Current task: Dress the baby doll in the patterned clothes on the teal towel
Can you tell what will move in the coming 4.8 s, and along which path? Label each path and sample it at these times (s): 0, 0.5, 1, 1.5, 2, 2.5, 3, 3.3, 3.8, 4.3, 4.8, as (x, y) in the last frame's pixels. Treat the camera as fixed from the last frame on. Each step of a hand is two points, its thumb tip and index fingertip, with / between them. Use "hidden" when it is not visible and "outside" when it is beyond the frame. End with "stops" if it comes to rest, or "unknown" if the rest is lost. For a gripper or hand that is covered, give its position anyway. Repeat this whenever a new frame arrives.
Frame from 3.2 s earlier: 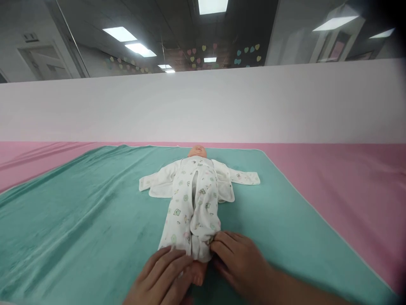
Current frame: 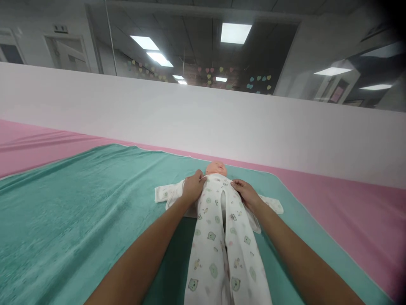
white patterned baby shirt: (218, 190) (217, 189) (218, 191) (224, 193) (226, 198) (227, 198) (227, 198) (222, 200) stops
left hand: (205, 178)/(203, 180) (201, 180)/(200, 177) (187, 178)/(182, 186) (219, 179)/(217, 183) (225, 207)/(209, 208) (218, 198)/(213, 201) (232, 211)/(228, 220) (214, 176)/(214, 174) (217, 178)/(214, 176) (223, 173)/(224, 175) (223, 176)/(225, 176)
right hand: (232, 183)/(232, 186) (234, 182)/(234, 183) (251, 196)/(254, 201) (255, 181)/(254, 187) (238, 212)/(249, 211) (244, 197)/(252, 201) (238, 210)/(238, 219) (226, 183)/(229, 186) (227, 170)/(226, 178) (226, 171)/(225, 178) (229, 171)/(226, 175)

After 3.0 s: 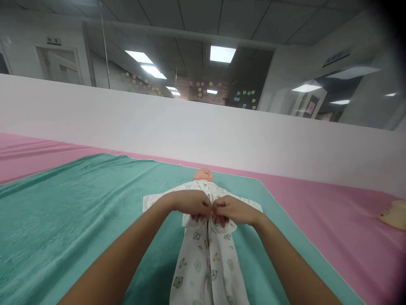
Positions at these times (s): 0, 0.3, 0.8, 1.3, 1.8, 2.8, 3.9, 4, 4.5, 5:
left hand: (210, 212)/(207, 220) (199, 182)/(200, 180) (203, 184)/(200, 183) (208, 179)/(208, 181) (207, 182)/(209, 182) (206, 179)/(205, 182) (203, 181)/(201, 179) (202, 181)/(202, 180) (205, 191)/(204, 192) (208, 195)/(208, 195)
right hand: (217, 211)/(217, 219) (209, 188)/(213, 191) (211, 176)/(210, 184) (210, 177)/(210, 184) (213, 177)/(211, 181) (207, 182)/(205, 184) (206, 185)/(203, 183) (206, 187)/(203, 182) (207, 198)/(209, 198) (212, 192)/(215, 197)

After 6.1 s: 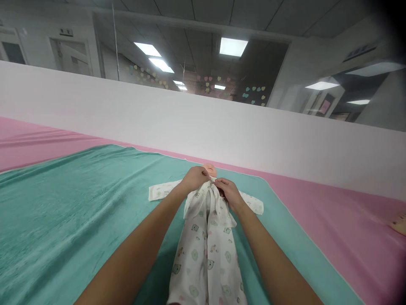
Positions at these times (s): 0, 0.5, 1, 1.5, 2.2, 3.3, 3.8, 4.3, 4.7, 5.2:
left hand: (209, 179)/(206, 182) (214, 182)/(210, 185) (214, 183)/(211, 185) (215, 183)/(211, 184) (213, 185)/(212, 181) (213, 187)/(207, 188) (211, 184)/(206, 187) (206, 200)/(206, 203) (209, 202)/(205, 201) (215, 199)/(213, 199)
right hand: (215, 183)/(215, 186) (217, 182)/(216, 185) (215, 185)/(217, 188) (211, 188)/(210, 195) (215, 183)/(215, 187) (214, 188)/(215, 186) (215, 186)/(216, 186) (208, 210)/(218, 208) (215, 205)/(217, 209) (217, 195)/(217, 201)

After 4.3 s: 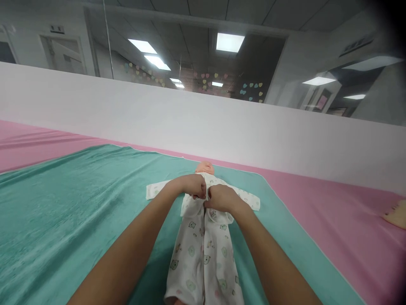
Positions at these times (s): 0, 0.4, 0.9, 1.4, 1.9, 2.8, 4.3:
left hand: (202, 197)/(202, 199) (205, 199)/(202, 198) (211, 196)/(209, 196) (212, 194)/(212, 194) (209, 196)/(212, 193) (205, 198)/(211, 193) (156, 186)/(155, 188)
right hand: (205, 207)/(215, 205) (211, 202)/(214, 205) (213, 192)/(214, 198) (213, 194)/(210, 202) (211, 199)/(211, 200) (211, 198)/(211, 201) (258, 201)/(258, 202)

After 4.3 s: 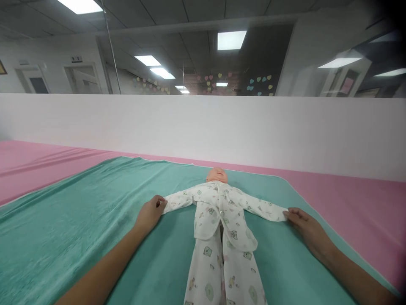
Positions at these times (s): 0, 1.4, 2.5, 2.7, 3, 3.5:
left hand: (165, 201)/(164, 202) (157, 201)/(162, 194) (200, 238)/(201, 230) (201, 238)/(197, 234) (201, 233)/(200, 232) (200, 232)/(197, 235)
right hand: (286, 215)/(286, 216) (291, 217)/(294, 204) (254, 250)/(250, 242) (259, 246)/(253, 250) (258, 250)/(262, 263) (257, 266)/(257, 279)

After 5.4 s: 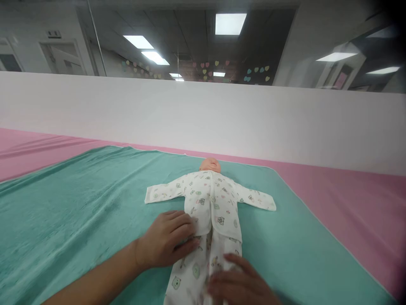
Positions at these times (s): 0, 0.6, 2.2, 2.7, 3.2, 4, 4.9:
left hand: (194, 239)/(194, 236) (200, 237)/(205, 240) (191, 232)/(182, 236) (188, 244)/(187, 249) unknown

